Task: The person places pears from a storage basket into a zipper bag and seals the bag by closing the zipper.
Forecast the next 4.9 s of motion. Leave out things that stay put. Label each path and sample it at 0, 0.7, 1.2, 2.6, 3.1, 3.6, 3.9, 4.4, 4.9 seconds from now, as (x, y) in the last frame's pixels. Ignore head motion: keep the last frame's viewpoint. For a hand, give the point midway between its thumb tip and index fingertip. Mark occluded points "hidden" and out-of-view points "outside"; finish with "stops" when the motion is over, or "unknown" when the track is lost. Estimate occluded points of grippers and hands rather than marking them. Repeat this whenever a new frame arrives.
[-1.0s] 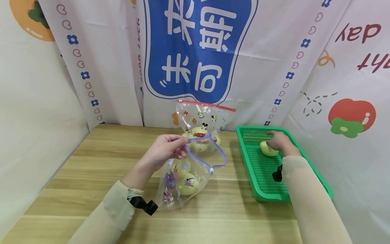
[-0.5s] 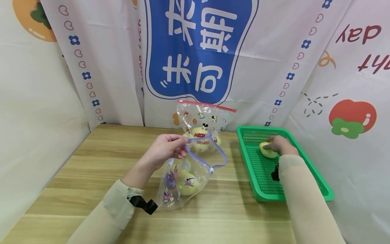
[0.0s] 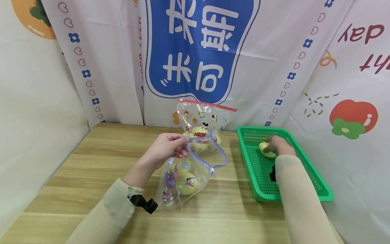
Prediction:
yellow pear: (268, 150) (267, 149) (269, 138) (229, 133) (212, 150) (203, 152) (198, 171) stops
right hand: (259, 146) (259, 147) (263, 137) (223, 130) (206, 148) (197, 151) (199, 149) (207, 160) (205, 168)

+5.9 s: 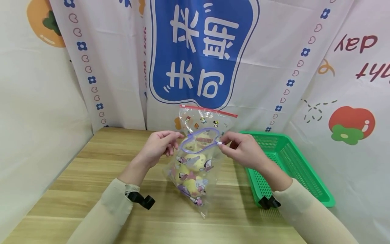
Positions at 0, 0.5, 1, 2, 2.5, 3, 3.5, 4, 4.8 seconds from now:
clear cartoon bag with purple zipper: (194, 169) (195, 168) (195, 165) (201, 159) stops
left hand: (177, 137) (186, 138) (178, 134) (161, 132) (161, 131) (171, 126) (229, 134) (236, 137) (226, 137)
right hand: (214, 147) (214, 149) (219, 149) (237, 138) stops

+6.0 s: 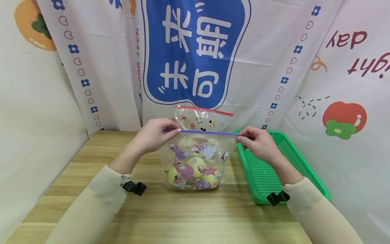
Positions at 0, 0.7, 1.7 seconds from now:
clear cartoon bag with purple zipper: (197, 160) (197, 160) (203, 152)
left hand: (174, 132) (158, 133) (163, 141)

